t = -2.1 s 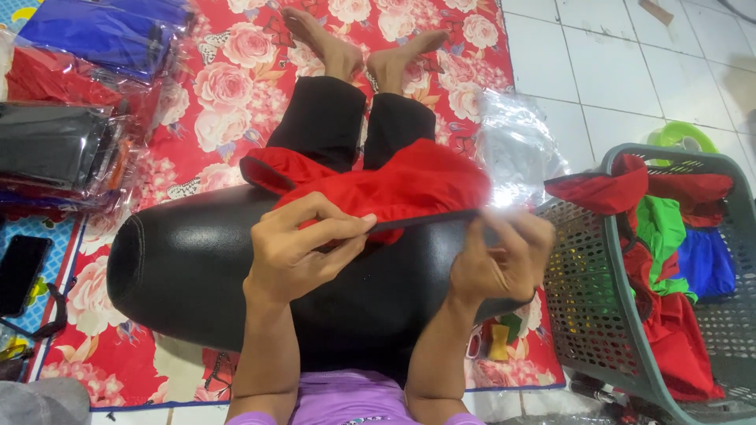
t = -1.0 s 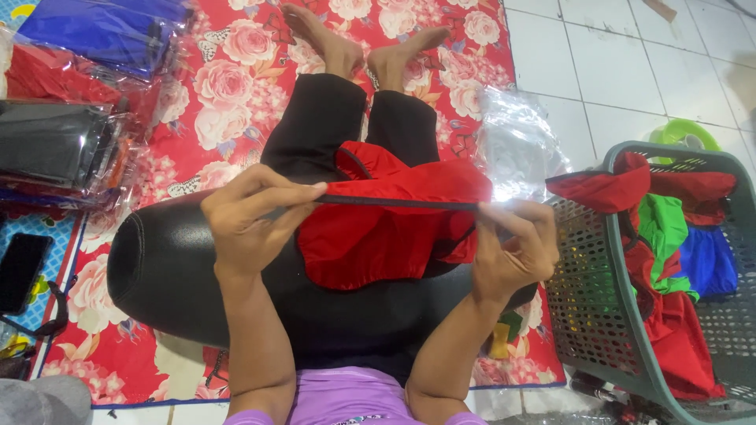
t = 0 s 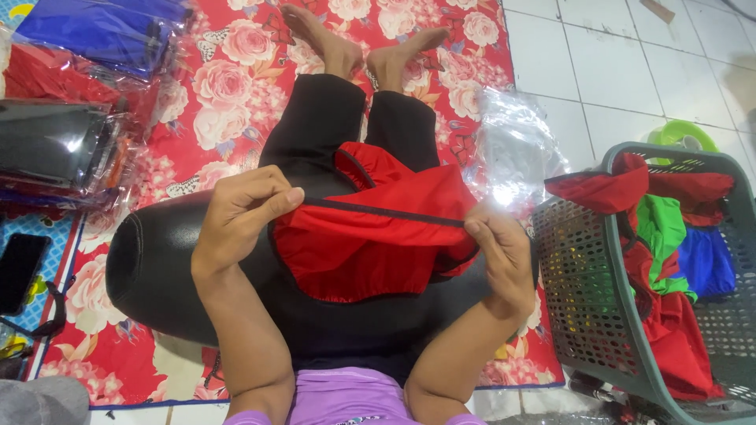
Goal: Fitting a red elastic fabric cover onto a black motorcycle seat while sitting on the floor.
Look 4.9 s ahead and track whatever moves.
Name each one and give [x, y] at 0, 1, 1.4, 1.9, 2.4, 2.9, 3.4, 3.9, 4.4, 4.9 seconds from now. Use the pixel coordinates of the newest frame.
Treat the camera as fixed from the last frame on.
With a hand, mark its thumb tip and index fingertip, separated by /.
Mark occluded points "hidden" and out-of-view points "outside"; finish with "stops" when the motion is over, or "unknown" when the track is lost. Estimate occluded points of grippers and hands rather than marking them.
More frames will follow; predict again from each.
red fabric seat cover with black elastic trim: [372, 230] [376, 222] [386, 213] [400, 199] [383, 216] [375, 218] [374, 222] [370, 223] [371, 224] [385, 211]
left hand: [297, 190]/[290, 223] [329, 196]/[348, 183] [386, 230]/[393, 216] [358, 197]/[363, 212] [325, 190]/[325, 202] [314, 195]/[312, 201] [340, 206]/[343, 224] [313, 185]/[316, 214] [355, 216]/[357, 205] [363, 234]/[381, 175]
right hand: [472, 216]/[465, 240] [441, 218]/[436, 218] [400, 231]/[405, 226] [468, 194]/[468, 199] [455, 198]/[459, 209] [460, 201]/[465, 206] [429, 220]/[426, 239] [460, 215]/[460, 235] [417, 230]/[424, 222] [423, 206]/[429, 211]

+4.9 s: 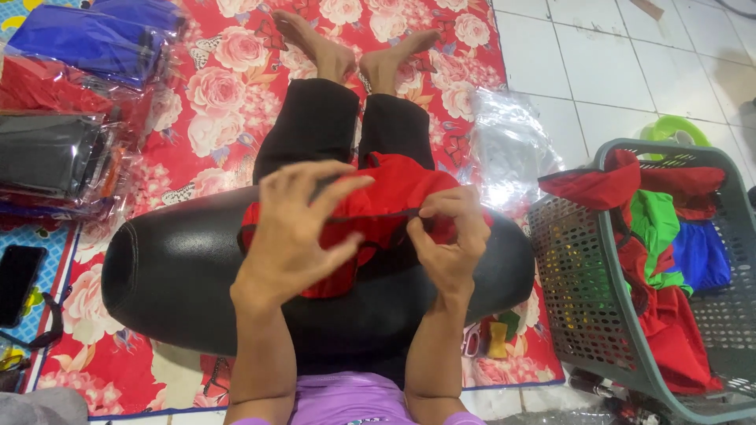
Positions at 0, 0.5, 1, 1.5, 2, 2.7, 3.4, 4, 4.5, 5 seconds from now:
red fabric seat cover with black elastic trim: [378, 213] [369, 209] [369, 209] [387, 202] [370, 218] [371, 216] [358, 226] [353, 229] stops
left hand: [357, 236]/[372, 177] [376, 199]/[378, 209] [371, 197]/[374, 201] [351, 194]/[353, 204] [335, 188]/[335, 202] [371, 222]/[384, 187] [378, 221]/[377, 222] [337, 176]/[344, 207] [322, 168]/[323, 198] [355, 228]/[358, 221]
right hand: [416, 207]/[421, 211] [389, 224]/[404, 220] [417, 203]/[414, 203] [470, 197]/[468, 209] [447, 203]/[445, 202] [427, 216]/[435, 212] [421, 220]/[422, 218] [428, 215]/[423, 219] [434, 217]/[430, 222] [421, 214]/[422, 206]

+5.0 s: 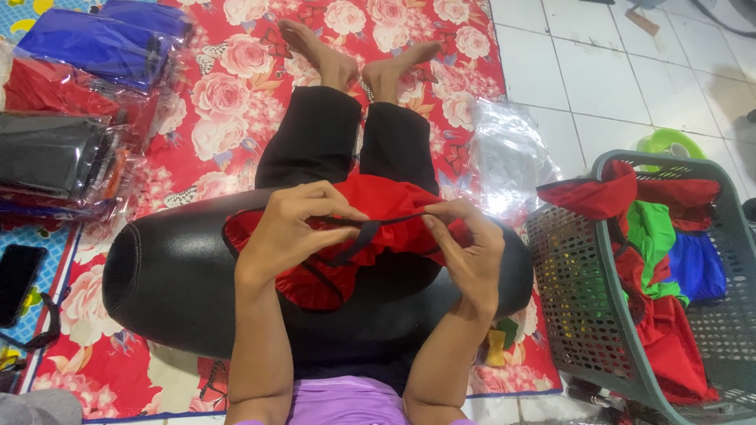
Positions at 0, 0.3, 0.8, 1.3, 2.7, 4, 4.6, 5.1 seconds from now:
red fabric seat cover with black elastic trim: [354, 230] [365, 216] [359, 216] [366, 219] [380, 220] [371, 225] [357, 238] [355, 239]
left hand: [359, 228]/[362, 221] [356, 242]/[370, 253] unknown
right hand: [425, 215]/[426, 207] [435, 209]/[444, 207] [463, 201]/[470, 198] [448, 211]/[459, 210] [464, 206]/[455, 204] [458, 208]/[465, 205] [456, 233]/[448, 249] [485, 225]/[477, 241]

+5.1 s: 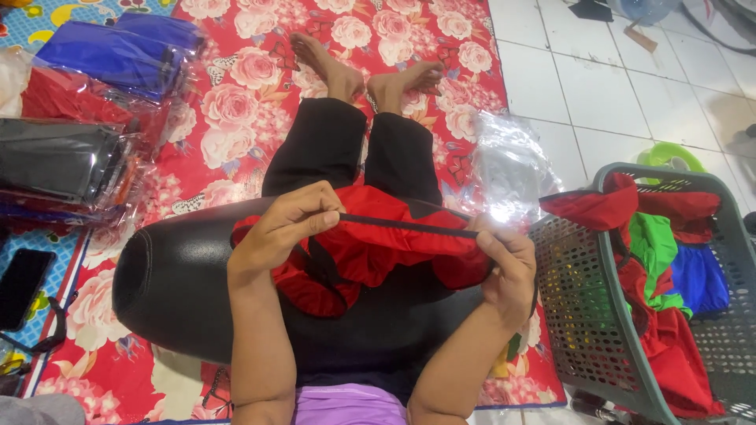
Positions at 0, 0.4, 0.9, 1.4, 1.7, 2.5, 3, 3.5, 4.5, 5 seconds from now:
red fabric seat cover with black elastic trim: [360, 244] [358, 245] [372, 233] [366, 230] [380, 227] [365, 233] stops
left hand: [337, 213]/[333, 234] [371, 243]/[369, 239] [381, 247]/[391, 191] [397, 219]/[407, 229] [366, 207]/[368, 225] [317, 209]/[307, 213] [344, 223]/[346, 230] [312, 206]/[302, 233] [352, 233]/[356, 228] [389, 248]/[385, 221]
right hand: [485, 235]/[478, 251] [422, 242]/[427, 233] [454, 216]/[461, 222] [416, 222]/[417, 227] [468, 211]/[470, 222] [470, 220]/[474, 227] [430, 232]/[423, 228] [458, 230]/[460, 259] [430, 222]/[431, 219] [428, 222]/[432, 228]

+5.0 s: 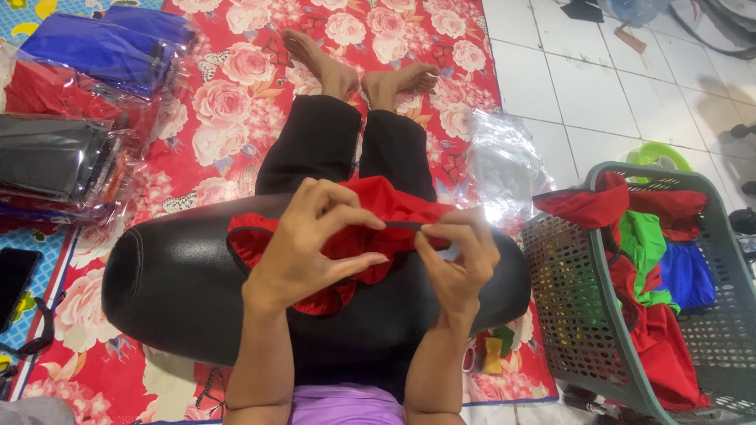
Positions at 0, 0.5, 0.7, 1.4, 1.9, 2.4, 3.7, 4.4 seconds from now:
left hand: [384, 248]/[380, 221] [369, 215]/[375, 231] [370, 219]/[367, 232] [301, 212]/[295, 217] [347, 230]/[343, 239] [311, 202]/[297, 233] [387, 241]/[392, 219] [362, 213]/[369, 223]
right hand: [423, 221]/[427, 227] [408, 226]/[408, 226] [429, 218]/[424, 216] [454, 230]/[462, 231] [421, 225]/[415, 230] [441, 221]/[445, 252] [420, 224]/[425, 227] [437, 219]/[439, 220]

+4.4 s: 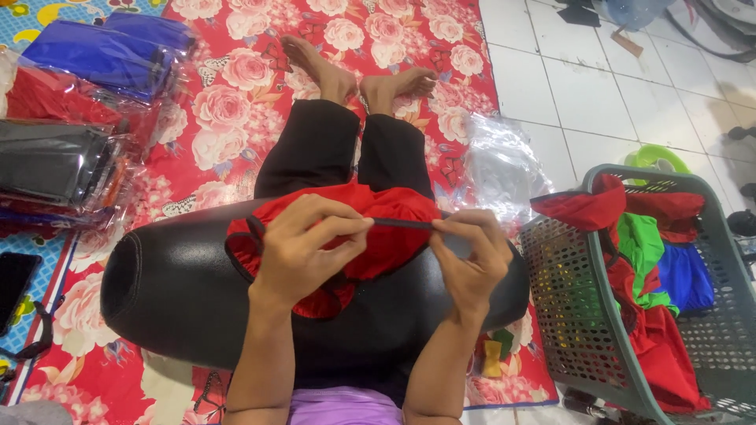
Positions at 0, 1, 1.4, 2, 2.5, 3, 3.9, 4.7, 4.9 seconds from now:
red fabric seat cover with black elastic trim: [358, 240] [353, 244] [350, 248] [351, 245] [350, 247] [352, 234] [342, 243] [356, 239] [355, 242]
left hand: [360, 215]/[367, 226] [326, 213]/[324, 216] [341, 212]/[339, 224] [295, 192]/[287, 227] [345, 228]/[349, 228] [302, 191]/[335, 191] [380, 226]/[382, 229] [287, 203]/[295, 208] [306, 207]/[309, 211]
right hand: [434, 221]/[436, 222] [445, 224]/[452, 223] [427, 237]/[422, 237] [446, 227]/[444, 250] [433, 230]/[430, 244] [444, 226]/[443, 223] [410, 226]/[414, 227] [457, 215]/[459, 219] [448, 216]/[450, 219]

